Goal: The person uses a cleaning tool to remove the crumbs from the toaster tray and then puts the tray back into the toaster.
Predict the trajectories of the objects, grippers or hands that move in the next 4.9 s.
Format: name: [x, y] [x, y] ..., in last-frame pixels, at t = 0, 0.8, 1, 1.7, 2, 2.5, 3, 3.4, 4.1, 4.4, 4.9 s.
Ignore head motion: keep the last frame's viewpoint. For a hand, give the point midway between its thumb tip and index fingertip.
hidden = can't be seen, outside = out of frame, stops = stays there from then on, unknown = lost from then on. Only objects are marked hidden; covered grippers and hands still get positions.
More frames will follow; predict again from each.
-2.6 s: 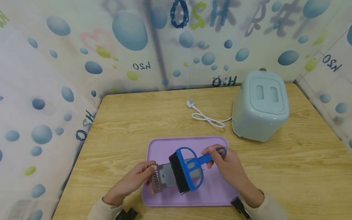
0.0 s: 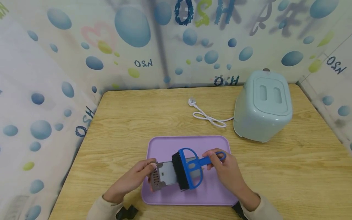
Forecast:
metal toaster crumb tray: [174, 173] [171, 172] [169, 170] [165, 168] [164, 167] [164, 165] [164, 164] [168, 164] [175, 163] [179, 162] [179, 162]
blue hand brush: [193, 166] [199, 165] [201, 164] [205, 163] [206, 162] [209, 167] [212, 165] [208, 157] [195, 158] [188, 160] [183, 160]
left hand: [153, 170] [149, 168] [148, 166] [143, 161] [142, 159] [141, 157] [141, 157] [147, 157] [154, 157] stops
right hand: [202, 154] [209, 153] [210, 153] [214, 153] [216, 153] [217, 155] [222, 153] [220, 147] [208, 146] [200, 147] [194, 148]

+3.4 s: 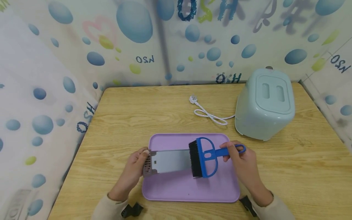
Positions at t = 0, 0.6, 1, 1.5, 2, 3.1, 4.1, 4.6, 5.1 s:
metal toaster crumb tray: [169, 161] [176, 160] [180, 160] [180, 159] [180, 159] [174, 161] [171, 162] stops
blue hand brush: [210, 155] [196, 156] [189, 157] [184, 157] [183, 158] [194, 158] [210, 158] [216, 158] [215, 163]
left hand: [148, 154] [155, 154] [157, 155] [157, 154] [154, 154] [153, 154] [149, 155] stops
right hand: [221, 145] [209, 144] [202, 145] [195, 146] [194, 148] [205, 148] [221, 150] [226, 151] [225, 153]

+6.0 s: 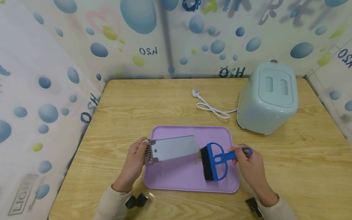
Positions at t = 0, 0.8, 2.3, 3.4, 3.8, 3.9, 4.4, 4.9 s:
blue hand brush: [219, 159] [212, 151] [180, 154] [199, 150] [206, 149] [207, 148] [211, 149] [213, 150]
right hand: [229, 148] [227, 143] [191, 145] [209, 142] [215, 141] [216, 141] [221, 142] [222, 142]

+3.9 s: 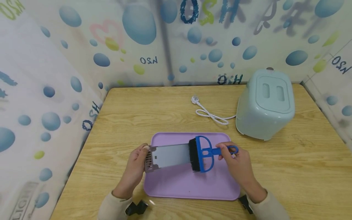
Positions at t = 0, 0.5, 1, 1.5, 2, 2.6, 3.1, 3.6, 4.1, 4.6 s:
blue hand brush: [207, 153] [210, 154] [212, 155] [213, 159] [215, 162] [216, 162] [226, 160] [245, 157] [269, 160] [272, 166]
right hand: [215, 146] [220, 147] [221, 146] [222, 148] [223, 150] [225, 150] [236, 148] [258, 145] [285, 149] [284, 156]

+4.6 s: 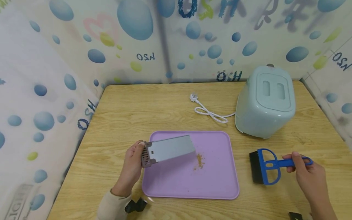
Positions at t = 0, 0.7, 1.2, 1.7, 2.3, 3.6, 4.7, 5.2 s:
metal toaster crumb tray: [168, 150] [169, 150] [169, 150] [169, 150] [168, 151] [170, 149] [182, 147] [190, 148]
left hand: [143, 145] [143, 146] [144, 145] [143, 146] [143, 146] [145, 145] [158, 146] [167, 148]
right hand: [284, 155] [292, 156] [299, 161] [296, 169] [296, 173] [303, 168] [295, 134] [284, 119]

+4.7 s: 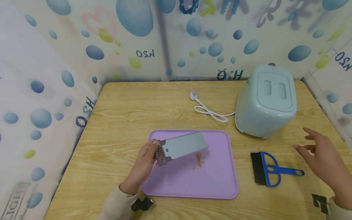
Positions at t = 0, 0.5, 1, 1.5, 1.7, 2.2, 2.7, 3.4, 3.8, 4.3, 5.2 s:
metal toaster crumb tray: [181, 147] [189, 148] [196, 150] [200, 150] [202, 150] [213, 152] [224, 158] [233, 158] [237, 157] [242, 156] [249, 157]
left hand: [157, 146] [166, 147] [175, 151] [182, 153] [185, 153] [196, 156] [205, 161] [214, 163] [219, 163] [226, 166] [237, 171]
right hand: [295, 135] [285, 119] [282, 118] [282, 116] stops

